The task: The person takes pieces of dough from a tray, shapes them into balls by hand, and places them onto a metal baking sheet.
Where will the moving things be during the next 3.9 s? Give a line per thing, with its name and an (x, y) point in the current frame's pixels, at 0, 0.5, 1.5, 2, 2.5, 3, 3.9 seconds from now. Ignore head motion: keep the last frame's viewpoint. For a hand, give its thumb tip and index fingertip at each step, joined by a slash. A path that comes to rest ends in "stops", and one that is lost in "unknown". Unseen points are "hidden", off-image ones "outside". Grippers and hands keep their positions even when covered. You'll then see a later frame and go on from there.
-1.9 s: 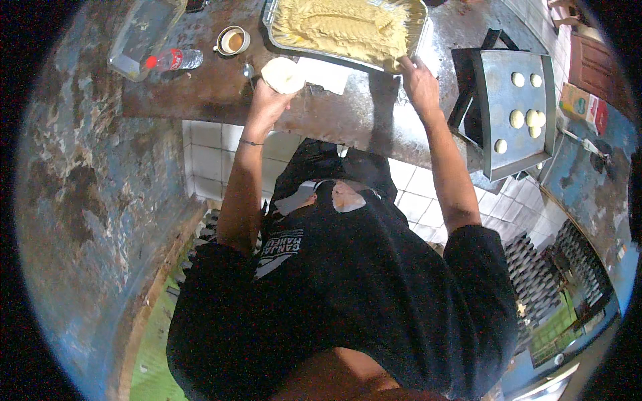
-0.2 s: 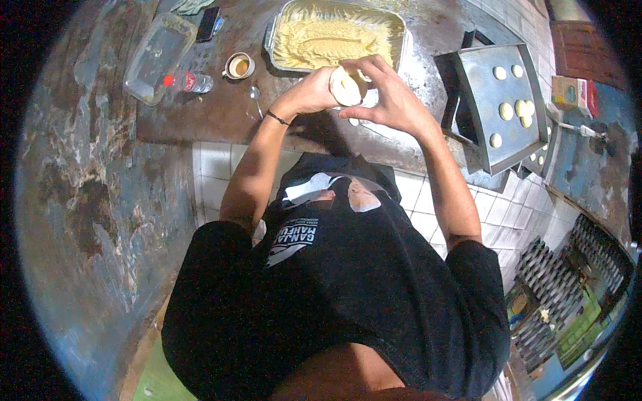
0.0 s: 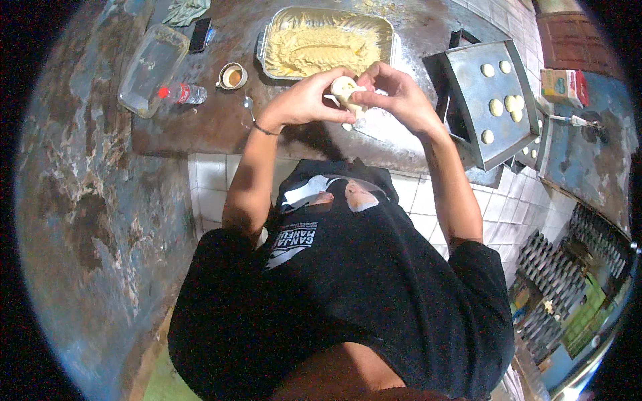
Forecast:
pale dough piece: (346, 92) (350, 85) (405, 59) (485, 81) (486, 117) hidden hidden
pale dough piece: (517, 115) (517, 115) (517, 115) (517, 115) (517, 115) (517, 115) (480, 117)
left hand: (354, 116)/(358, 86) (346, 79)/(354, 69) (432, 53)/(415, 36) (507, 98)/(505, 65) (482, 123)/(484, 87) (424, 114)/(421, 80) (497, 96)/(490, 100)
right hand: (355, 97)/(360, 85) (349, 106)/(349, 60) (428, 72)/(420, 61) (491, 110)/(485, 103) (486, 119)/(489, 110) (464, 106)/(473, 91) (497, 116)/(492, 111)

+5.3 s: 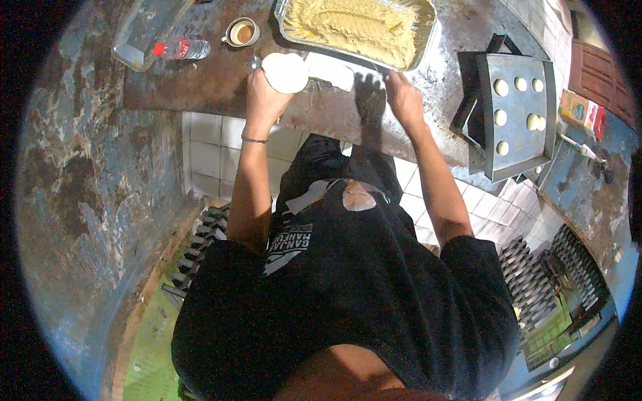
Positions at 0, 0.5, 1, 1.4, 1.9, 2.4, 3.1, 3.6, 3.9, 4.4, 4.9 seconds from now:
pale dough piece: (285, 72) (282, 66) (330, 54) (340, 61) (371, 76) (395, 75) (492, 105) (549, 155) (552, 151) (522, 145) (520, 143)
metal filling spoon: hidden (379, 56) (350, 59) (372, 112) stops
left hand: (297, 75)/(291, 62) (299, 71)/(294, 57) (347, 65)/(337, 45) (365, 78)/(351, 61) (382, 108)/(391, 68) (390, 62)/(396, 58) (491, 96)/(488, 93) (562, 180)/(571, 161) (552, 163)/(565, 145) (523, 148)/(538, 120) (482, 127)/(487, 94)
right hand: (389, 86)/(389, 78) (382, 57)/(380, 52) (377, 96)/(365, 70) (375, 107)/(386, 86) (384, 85)/(389, 66) (394, 94)/(406, 48) (502, 114)/(505, 97) (544, 153)/(546, 141) (544, 183)/(544, 171) (522, 146)/(528, 141) (527, 130)/(536, 125)

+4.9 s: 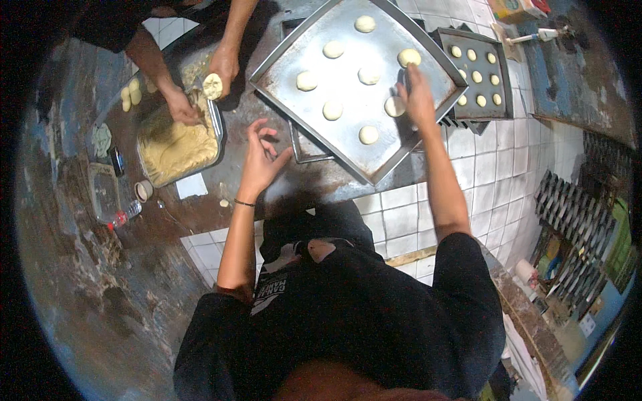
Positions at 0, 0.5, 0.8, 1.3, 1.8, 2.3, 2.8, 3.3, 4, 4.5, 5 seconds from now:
pale dough piece: (409, 58) (327, 106) (213, 154) (171, 220) (162, 225) (158, 219) (166, 205) (167, 191) (187, 188) (221, 170) (261, 151)
metal filling spoon: (334, 145) (334, 145) (326, 148) (302, 158) (244, 185) (224, 134) (194, 166) (232, 182) hidden hidden hidden
left hand: (291, 151)/(266, 120) (285, 112)/(290, 103) (195, 136)/(226, 131) (191, 205)/(183, 186) (173, 221)/(166, 214) (169, 213)/(163, 206) (177, 202)/(171, 194) (176, 192)/(172, 183) (191, 202)/(193, 174) (214, 166)/(227, 150) (254, 143)/(255, 125)
right hand: (400, 83)/(410, 66) (340, 100)/(340, 95) (214, 157)/(223, 142) (152, 203)/(168, 200) (245, 188)/(241, 181) (229, 140)/(217, 135) (196, 174)/(198, 168) (235, 192)/(230, 184) (188, 193)/(193, 177) (220, 174)/(217, 152) (267, 159)/(264, 136)

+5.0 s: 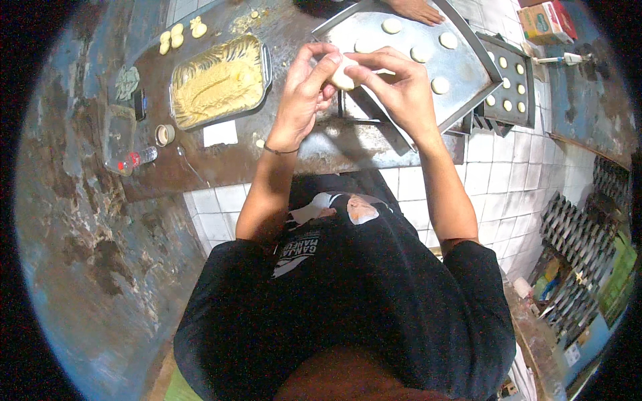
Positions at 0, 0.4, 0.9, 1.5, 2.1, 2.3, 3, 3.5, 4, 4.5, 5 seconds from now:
pale dough piece: (343, 72) (397, 63) (443, 79) (486, 77) (511, 78) stops
pale dough piece: hidden hidden hidden hidden hidden hidden (399, 83) (356, 109) (237, 107) (209, 141) (181, 148)
metal filling spoon: hidden hidden hidden hidden (279, 144) (279, 144) (279, 144) (279, 144) (275, 136) (272, 127) (261, 90)
left hand: (342, 60)/(339, 51) (436, 69)/(432, 53) (459, 86)/(464, 54) (381, 90)/(366, 49) (379, 272)/(406, 273) (428, 301)/(453, 285) (410, 304)/(425, 282) (325, 89)/(334, 93) (201, 93)/(233, 86) (219, 146)/(211, 133) (189, 146)/(178, 141)
right hand: (353, 75)/(351, 58) (405, 71)/(403, 57) (462, 89)/(471, 67) (444, 69)/(466, 61) (518, 99)/(505, 81) (494, 110)/(475, 100) (402, 94)/(403, 85) (365, 104)/(361, 103) (235, 79)/(238, 88) (265, 127)/(271, 121) (265, 96)/(260, 90)

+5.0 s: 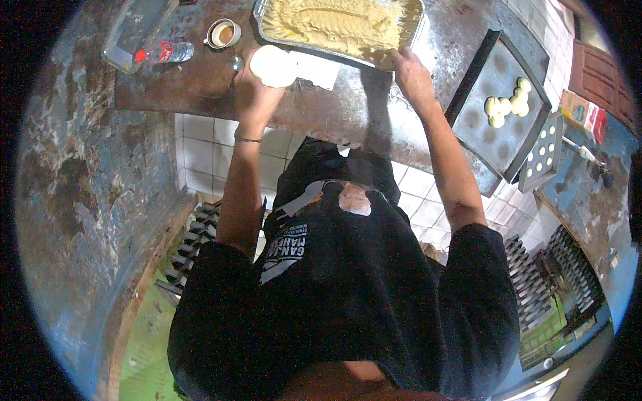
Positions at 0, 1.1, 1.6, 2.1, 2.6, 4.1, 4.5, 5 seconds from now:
pale dough piece: (274, 66) (324, 73) (370, 88) (376, 84) (395, 94) (472, 119) stops
metal filling spoon: (392, 54) (374, 121) stops
left hand: (290, 70)/(273, 54) (343, 87)/(335, 68) (376, 113)/(380, 80) (366, 72)/(386, 73) (390, 73)/(400, 71) (456, 126)/(462, 91) (424, 138)/(423, 107) (447, 134)/(447, 106)
right hand: (397, 65)/(393, 54) (367, 113)/(374, 93) (384, 93)/(383, 81) (386, 104)/(396, 69) (390, 117)/(401, 70) (469, 123)/(471, 109) (459, 122)/(465, 101) (493, 125)/(492, 115)

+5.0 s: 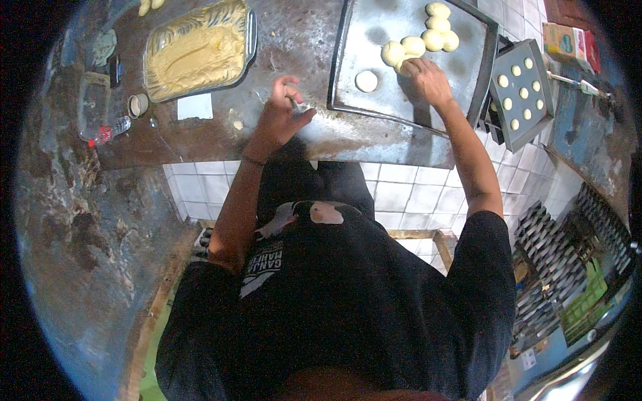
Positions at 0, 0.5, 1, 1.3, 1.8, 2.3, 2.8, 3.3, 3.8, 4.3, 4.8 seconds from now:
pale dough piece: (406, 67) (295, 95) (168, 113) (182, 124) (152, 135) (155, 124) (164, 115) (178, 126) (202, 118) (250, 98) (297, 74)
metal filling spoon: (256, 129) (256, 129) (256, 129) (251, 108) (240, 64) (227, 69) (194, 101) hidden hidden hidden hidden
left hand: (311, 114)/(297, 85) (279, 64)/(298, 80) (155, 98)/(167, 90) (197, 130)/(193, 115) (160, 130)/(160, 121) (168, 123)/(164, 116) (176, 115)/(169, 104) (194, 138)/(196, 114) (199, 120)/(217, 103) (256, 97)/(270, 84) (317, 59)/(300, 39)
right hand: (415, 77)/(409, 65) (295, 103)/(305, 95) (152, 91)/(165, 103) (229, 115)/(244, 106) (235, 76)/(228, 68) (218, 74)/(222, 70) (209, 120)/(191, 112) (185, 148)/(177, 106) (192, 147)/(187, 98) (255, 116)/(250, 78) (323, 84)/(321, 67)

